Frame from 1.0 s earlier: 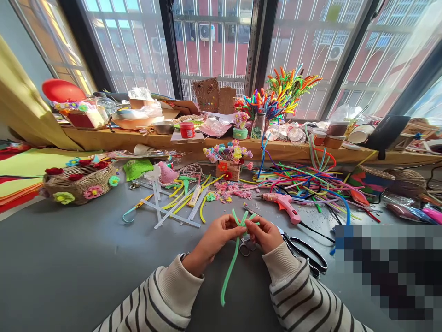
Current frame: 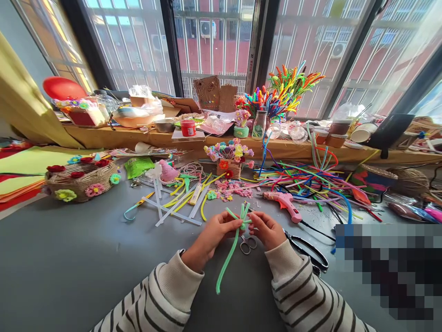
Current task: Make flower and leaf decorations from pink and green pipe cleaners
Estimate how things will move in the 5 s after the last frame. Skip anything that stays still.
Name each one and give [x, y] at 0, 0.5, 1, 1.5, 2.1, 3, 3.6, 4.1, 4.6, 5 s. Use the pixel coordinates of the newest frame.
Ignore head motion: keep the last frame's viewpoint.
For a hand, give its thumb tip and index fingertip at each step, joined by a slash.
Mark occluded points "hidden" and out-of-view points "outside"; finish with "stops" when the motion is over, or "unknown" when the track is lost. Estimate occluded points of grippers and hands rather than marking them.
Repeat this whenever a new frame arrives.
right hand: [253, 217]/[249, 217] [254, 217]/[252, 217] [251, 218]/[252, 217] [252, 224]/[245, 221] [251, 225]/[242, 223] [253, 217]/[250, 223] [252, 224]/[247, 221] [251, 225]/[246, 224] [252, 225]/[248, 225] [255, 226]/[248, 226]

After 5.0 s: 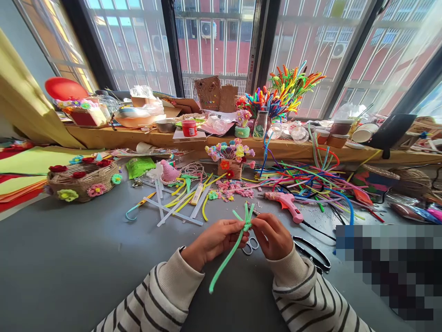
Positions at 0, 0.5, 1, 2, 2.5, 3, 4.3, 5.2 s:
light green pipe cleaner bundle: [247, 225] [247, 224] [248, 223] [249, 225] [249, 219] [254, 214] [250, 231] [244, 224]
left hand: [245, 224]/[248, 228] [247, 220]/[246, 229] [246, 226]/[248, 229] [247, 224]/[246, 232] [243, 221]/[242, 211] [254, 228]/[255, 222] [253, 232]/[246, 225] [244, 220]/[240, 218]
right hand: [257, 226]/[249, 226] [255, 226]/[250, 225] [251, 225]/[252, 227] [254, 223]/[249, 227] [255, 220]/[252, 222] [261, 215]/[258, 222] [258, 220]/[255, 223] [253, 222]/[251, 222]

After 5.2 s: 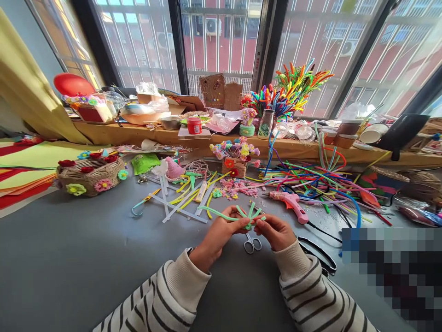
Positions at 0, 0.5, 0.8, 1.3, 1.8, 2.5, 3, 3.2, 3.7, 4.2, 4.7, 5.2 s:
light green pipe cleaner bundle: [249, 222] [250, 221] [250, 221] [250, 222] [249, 222] [250, 222] [251, 224] [251, 221] [249, 222] [248, 221] [246, 206] [245, 204]
left hand: [250, 218]/[245, 215] [250, 218]/[244, 216] [250, 218]/[245, 217] [250, 219]/[243, 215] [248, 217]/[244, 215] [250, 220]/[250, 220] [250, 221]/[248, 223] [248, 219]/[246, 218] [248, 218]/[245, 220] [249, 218]/[247, 220] [244, 208]/[246, 209] [245, 203]/[243, 203]
right hand: [258, 221]/[256, 220] [257, 223]/[256, 219] [258, 221]/[260, 217] [259, 225]/[252, 223] [259, 226]/[251, 224] [256, 222]/[256, 224] [255, 224]/[257, 228] [260, 220]/[256, 225] [258, 225]/[251, 222] [253, 224]/[251, 229] [249, 211]/[250, 218] [252, 211]/[248, 207]

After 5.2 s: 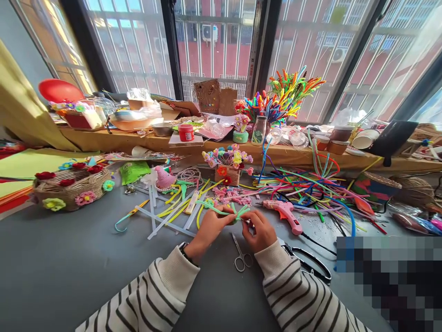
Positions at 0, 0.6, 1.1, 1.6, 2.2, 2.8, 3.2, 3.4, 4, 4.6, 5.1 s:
light green pipe cleaner bundle: [237, 217] [240, 219] [242, 219] [244, 225] [244, 222] [245, 225] [245, 226] [245, 225] [246, 225] [242, 221] [246, 232]
left hand: [237, 216]/[235, 215] [239, 221]/[233, 214] [240, 219]/[233, 214] [243, 224]/[234, 217] [241, 221]/[232, 220] [243, 225]/[234, 221] [244, 226]/[234, 222] [243, 224]/[234, 221] [244, 224]/[232, 220] [246, 225]/[244, 227] [249, 238]/[244, 239]
right hand: [245, 224]/[241, 219] [243, 226]/[242, 228] [245, 220]/[243, 228] [249, 225]/[249, 232] [249, 224]/[248, 226] [250, 225]/[247, 228] [251, 229]/[246, 227] [250, 227]/[247, 227] [252, 220]/[249, 217] [250, 222]/[252, 226] [249, 226]/[250, 230]

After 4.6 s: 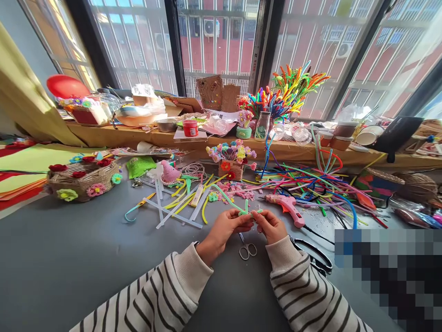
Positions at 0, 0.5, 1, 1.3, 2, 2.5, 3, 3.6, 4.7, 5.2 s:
light green pipe cleaner bundle: [247, 214] [250, 225] [245, 215] [249, 223] [251, 229] [248, 215] [251, 219] stops
left hand: [250, 217]/[249, 219] [253, 229]/[249, 230] [245, 214]/[244, 216] [252, 224]/[249, 225] [254, 233]/[252, 235] [246, 216]/[245, 215] [250, 222]/[249, 223] [249, 219]/[248, 219] [247, 218]/[244, 215] [249, 220]/[245, 217]

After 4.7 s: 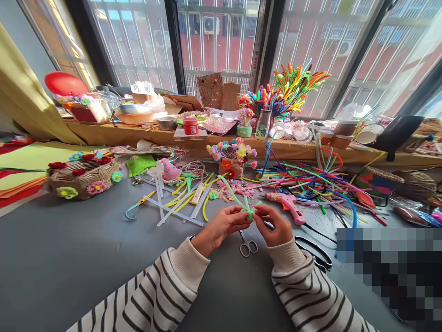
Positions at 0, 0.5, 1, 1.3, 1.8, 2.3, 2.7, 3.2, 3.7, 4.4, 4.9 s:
right hand: [257, 216]/[254, 210] [256, 214]/[255, 218] [260, 217]/[253, 215] [259, 219]/[251, 216] [259, 219]/[253, 213] [257, 214]/[257, 217] [258, 214]/[258, 217] [256, 214]/[253, 219] [260, 218]/[255, 214] [259, 220]/[252, 219] [257, 219]/[252, 218]

